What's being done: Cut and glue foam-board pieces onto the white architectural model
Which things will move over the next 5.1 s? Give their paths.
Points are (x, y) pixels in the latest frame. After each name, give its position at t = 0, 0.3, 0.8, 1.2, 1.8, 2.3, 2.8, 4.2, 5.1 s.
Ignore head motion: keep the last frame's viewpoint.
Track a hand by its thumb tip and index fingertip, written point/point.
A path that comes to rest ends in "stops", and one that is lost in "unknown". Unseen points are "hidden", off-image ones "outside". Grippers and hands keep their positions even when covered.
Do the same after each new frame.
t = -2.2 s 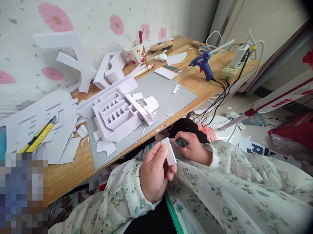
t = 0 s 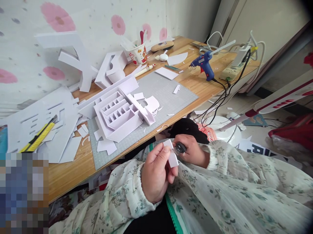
small white foam-board rectangle: (171, 153) (178, 160) (172, 155) (174, 156) (169, 150) (170, 152) (173, 155) (168, 151) (168, 152)
left hand: (170, 144)/(172, 155) (175, 150)/(178, 161) (171, 146)/(173, 156) (172, 147)/(175, 157) (167, 142)/(171, 154) (169, 144)/(171, 155) (172, 145)/(174, 156) (166, 143)/(168, 156) (167, 144)/(169, 155)

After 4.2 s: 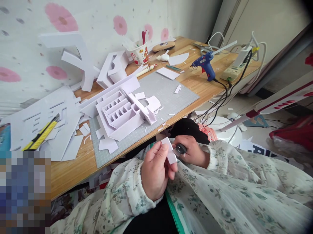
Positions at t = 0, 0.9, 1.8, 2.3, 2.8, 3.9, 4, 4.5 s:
small white foam-board rectangle: (170, 150) (170, 151) (174, 155) (170, 150) (171, 152) stops
black utility knife: (179, 149) (180, 150) (179, 143) (180, 144) stops
left hand: (168, 141)/(170, 154) (169, 142)/(171, 154) (173, 146)/(175, 159) (168, 142)/(170, 154) (169, 143)/(172, 154) (170, 144)/(174, 154) stops

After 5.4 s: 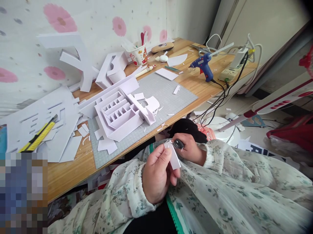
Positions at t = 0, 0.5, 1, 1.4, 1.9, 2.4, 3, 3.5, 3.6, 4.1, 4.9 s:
small white foam-board rectangle: (173, 156) (167, 153) (164, 149) (162, 147) (165, 142) (165, 145) (162, 140) (162, 141) (162, 142) (166, 148) (163, 144)
black utility knife: (178, 143) (184, 134) (184, 132) (183, 134) (185, 132) (184, 131) (175, 146) (176, 146) (176, 146) (177, 139) (177, 147)
left hand: (173, 147)/(175, 159) (171, 147)/(165, 154) (167, 140)/(162, 149) (155, 133)/(162, 145) (162, 146)/(159, 142) (168, 143)/(164, 151) (164, 140)/(162, 149) (165, 142)/(165, 147) (166, 142)/(166, 147) (167, 145)/(165, 154) (165, 144)/(166, 151)
right hand: (172, 143)/(174, 146) (172, 135)/(171, 138) (170, 140)/(168, 139) (168, 141)/(168, 139) (170, 141)/(170, 134) (171, 136)/(169, 134) (169, 146)/(173, 148) (169, 144)/(174, 148) (170, 143)/(174, 147) (172, 140)/(175, 142) (169, 144)/(175, 148)

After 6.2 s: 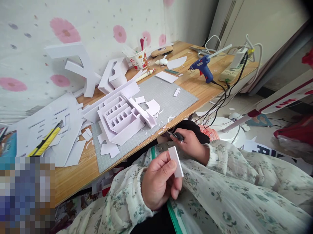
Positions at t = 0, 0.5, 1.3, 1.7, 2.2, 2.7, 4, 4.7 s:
small white foam-board rectangle: (176, 162) (168, 153) (169, 154) (171, 156) (173, 159) (164, 151) (147, 114) (147, 115)
black utility knife: (177, 136) (181, 143) (179, 149) (178, 148) (177, 142) (180, 134) (185, 119) (174, 121)
left hand: (175, 157)/(176, 168) (169, 151)/(169, 161) (171, 152)/(173, 161) (170, 154)/(172, 166) (174, 156)/(176, 168) (167, 153)/(164, 158) (141, 112)/(139, 114) (140, 112)/(140, 114)
right hand: (171, 138)/(177, 142) (172, 146)/(175, 149) (172, 148)/(174, 151) (171, 147)/(174, 150) (171, 143)/(173, 145) (169, 140)/(170, 141) (174, 120)/(174, 122) (165, 126)/(162, 127)

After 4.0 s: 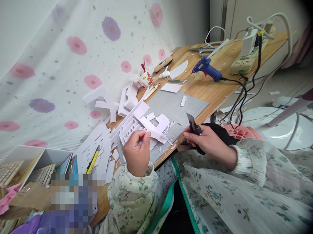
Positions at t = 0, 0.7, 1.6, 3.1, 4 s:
small white foam-board rectangle: (155, 133) (155, 135) (156, 137) (162, 137) (164, 139)
black utility knife: (195, 131) (183, 135) (181, 144) (182, 143) (179, 149)
left hand: (148, 133)/(148, 134) (148, 134)/(149, 135) (149, 135)/(149, 136) (159, 135)/(159, 137) (160, 135)/(159, 137)
right hand: (183, 134)/(185, 135) (174, 142)/(173, 142) (170, 148)/(164, 141) (174, 148)/(168, 140) (171, 155)/(164, 146)

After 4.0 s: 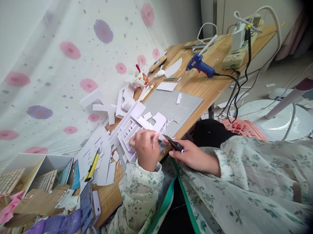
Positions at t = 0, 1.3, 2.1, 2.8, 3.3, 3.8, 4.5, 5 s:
small white foam-board rectangle: (161, 137) (159, 135) (160, 136) (159, 135) (158, 137) (156, 137) stops
black utility knife: (176, 146) (179, 149) (177, 149) (178, 144) (175, 141) (175, 141) (178, 142) (180, 136)
left hand: (157, 134)/(156, 136) (157, 135)/(157, 138) (157, 134)/(158, 137) (157, 134)/(157, 137) (152, 138)/(156, 137) (153, 137)/(157, 139) (149, 138)/(153, 136) (156, 135)/(156, 136)
right hand: (169, 153)/(161, 144) (170, 153)/(163, 144) (168, 154)/(161, 144) (168, 150)/(160, 138) (166, 148)/(158, 132) (166, 150)/(159, 133) (168, 145)/(161, 131) (169, 140)/(166, 129)

